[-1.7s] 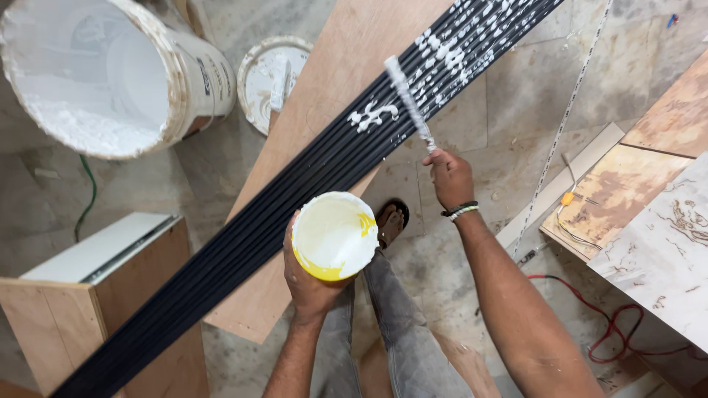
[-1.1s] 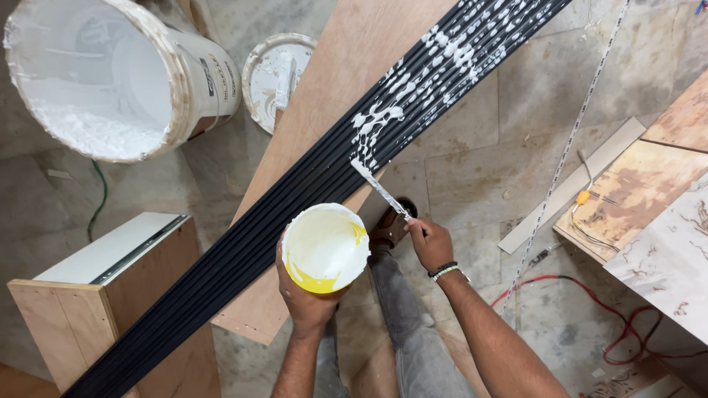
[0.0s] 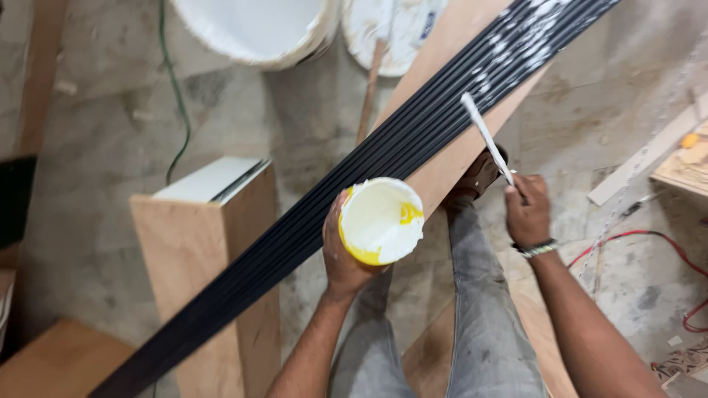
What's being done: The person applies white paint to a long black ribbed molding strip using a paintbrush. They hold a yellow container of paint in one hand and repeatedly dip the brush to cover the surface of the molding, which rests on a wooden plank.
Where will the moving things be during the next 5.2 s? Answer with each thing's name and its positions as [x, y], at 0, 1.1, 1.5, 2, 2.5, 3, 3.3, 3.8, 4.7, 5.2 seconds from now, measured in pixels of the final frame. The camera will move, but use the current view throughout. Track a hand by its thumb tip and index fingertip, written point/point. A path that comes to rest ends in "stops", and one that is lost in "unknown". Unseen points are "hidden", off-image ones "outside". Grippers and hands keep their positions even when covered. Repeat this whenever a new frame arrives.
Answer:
yellow paint container: [381, 222] [398, 211] [407, 198] [373, 190] [357, 179] [378, 181] [374, 187] [374, 183] [373, 234] outside
thin paint-coated applicator stick: [501, 165] [450, 231] [454, 233] [458, 167] [468, 188] [473, 159] [516, 141] [503, 102] [483, 254] outside
left hand: [400, 248]/[340, 196] [413, 244]/[366, 188] [421, 225]/[371, 171] [403, 221]/[331, 168] [391, 207]/[320, 164] [402, 216]/[351, 156] [402, 218]/[355, 159] [397, 213]/[348, 155] [401, 254]/[365, 185] outside/[438, 346]
right hand: [510, 186]/[511, 172] [473, 241]/[462, 231] [486, 247]/[464, 256] [474, 192]/[466, 190] [471, 202]/[475, 193] [478, 172]/[482, 164] [515, 153]/[523, 145] [505, 120]/[514, 110] [510, 273]/[503, 263] outside

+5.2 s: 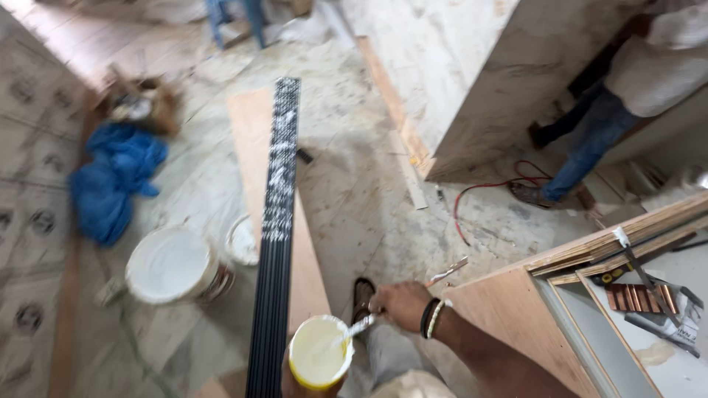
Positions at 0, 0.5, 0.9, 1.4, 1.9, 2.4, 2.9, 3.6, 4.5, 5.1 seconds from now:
yellow paint container: [321, 353] [265, 349] [259, 319] [267, 314] [241, 316] [251, 318] [247, 303] [251, 306] stops
thin paint-coated applicator stick: [379, 314] [329, 302] [336, 291] [326, 280] [322, 306] [319, 272] [291, 235] [303, 247] [293, 250] [276, 236]
left hand: [341, 345]/[305, 312] [303, 339]/[261, 312] [295, 333]/[247, 308] [302, 334]/[244, 308] [277, 330]/[208, 313] [282, 328]/[218, 325] [270, 304]/[219, 311] [274, 305]/[223, 313] stops
right hand: [381, 309]/[375, 311] [328, 314]/[323, 316] [358, 297]/[347, 290] [358, 294]/[349, 289] [343, 310]/[336, 314] [337, 274]/[335, 277] [303, 240]/[301, 239] [311, 251]/[308, 245] [302, 254]/[299, 249] [283, 238]/[280, 233]

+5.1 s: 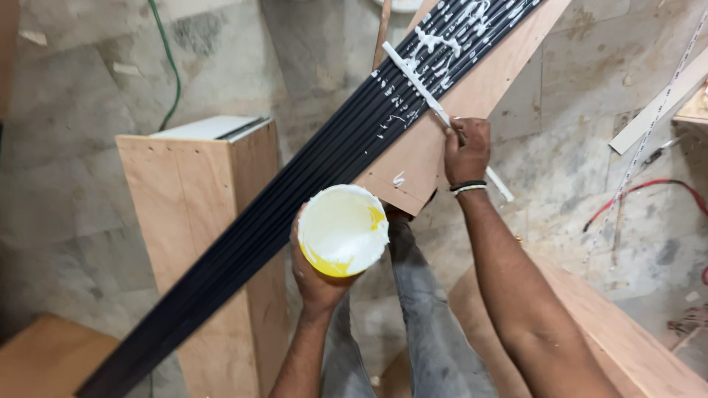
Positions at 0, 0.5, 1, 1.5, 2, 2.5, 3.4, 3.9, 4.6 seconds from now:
yellow paint container: [343, 230] [344, 235] [345, 246] [349, 242] [358, 241] [369, 235] [360, 213] [336, 224] [338, 230]
thin paint-coated applicator stick: [446, 119] [464, 217] [423, 257] [414, 262] [423, 266] [434, 266] [458, 143] [409, 142] [430, 163]
left hand: [373, 258]/[306, 212] [364, 264]/[303, 221] [357, 278]/[308, 231] [360, 279]/[301, 231] [364, 280]/[308, 230] [377, 273]/[321, 219] [385, 244]/[309, 207] [367, 246]/[295, 209] [362, 252]/[295, 209]
right hand: [451, 131]/[455, 121] [479, 221]/[477, 213] [402, 264]/[400, 253] [434, 276]/[430, 266] [443, 279]/[431, 280] [449, 275]/[439, 268] [472, 172]/[465, 163] [421, 158]/[419, 146] [434, 185]/[437, 171]

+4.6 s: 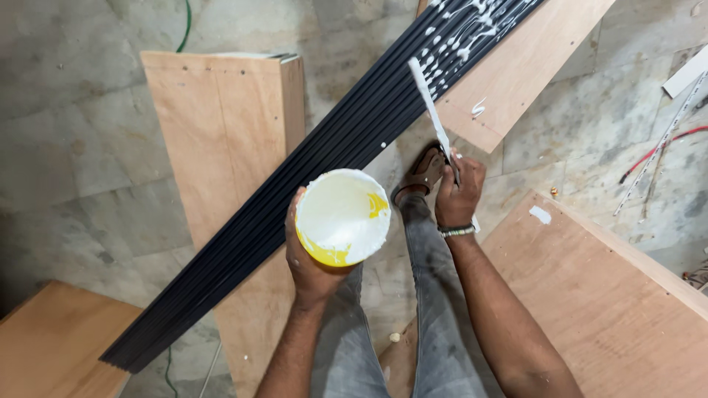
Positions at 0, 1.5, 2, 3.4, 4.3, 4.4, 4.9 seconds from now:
yellow paint container: [343, 218] [253, 205] [182, 152] [177, 111] stops
thin paint-coated applicator stick: [445, 145] [475, 170] [337, 200] [325, 151] [281, 168] [278, 173] [334, 148]
left hand: [369, 245]/[297, 195] [303, 225]/[201, 197] [237, 175]/[142, 150] [310, 266]/[302, 253] [296, 256]/[286, 239] stops
right hand: [446, 169]/[451, 154] [497, 188]/[489, 176] [363, 220]/[342, 197] [349, 178]/[345, 166] [302, 179]/[290, 217] [303, 182]/[290, 227] [351, 178]/[328, 202]

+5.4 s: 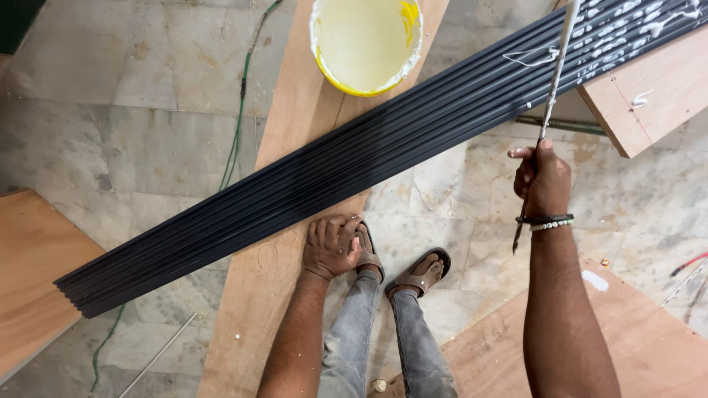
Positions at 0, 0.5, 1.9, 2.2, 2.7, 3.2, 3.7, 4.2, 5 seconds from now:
thin paint-coated applicator stick: [547, 117] [546, 153] [495, 178] [529, 162] [485, 73] [443, 127] [435, 93] [505, 131] [481, 169]
left hand: [356, 238]/[358, 215] [357, 237]/[360, 214] [362, 234]/[362, 213] [363, 232]/[364, 211] [359, 235]/[360, 216] [362, 230]/[364, 210] [359, 225]/[360, 204] stops
right hand: [550, 140]/[517, 158] [543, 164]/[520, 173] [496, 202]/[489, 204] [539, 193]/[540, 180] [435, 63]/[445, 73] [459, 160]/[461, 150] [451, 130]/[430, 138] [503, 177]/[479, 184] [488, 195]/[476, 199]

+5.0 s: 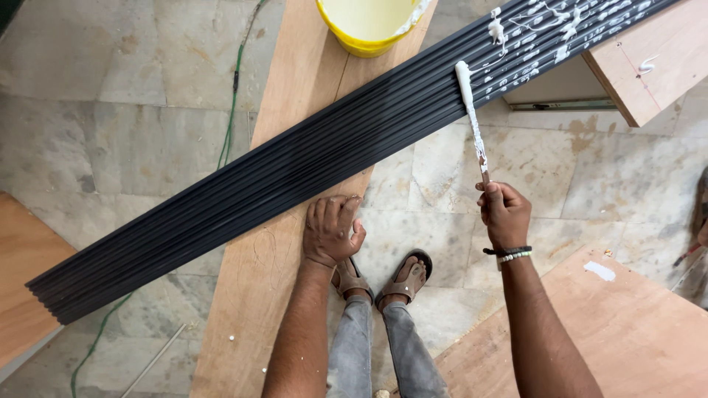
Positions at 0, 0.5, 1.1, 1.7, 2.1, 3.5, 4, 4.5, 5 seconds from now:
thin paint-coated applicator stick: [481, 155] [461, 157] [460, 177] [504, 120] [512, 127] [464, 196] [470, 182] [439, 200] [469, 163]
left hand: [356, 221]/[357, 197] [355, 220]/[355, 196] [356, 217]/[354, 195] [355, 222]/[352, 200] [357, 221]/[353, 201] [325, 283]/[308, 264] [270, 289]/[232, 272] [312, 266]/[239, 250] [310, 267]/[238, 250]
right hand: [491, 181]/[478, 187] [464, 197]/[466, 180] [467, 215]/[472, 193] [504, 156]/[510, 136] [500, 160]/[505, 144] [474, 227]/[472, 213] [467, 225]/[469, 211] [445, 233]/[448, 217] [465, 208]/[467, 188]

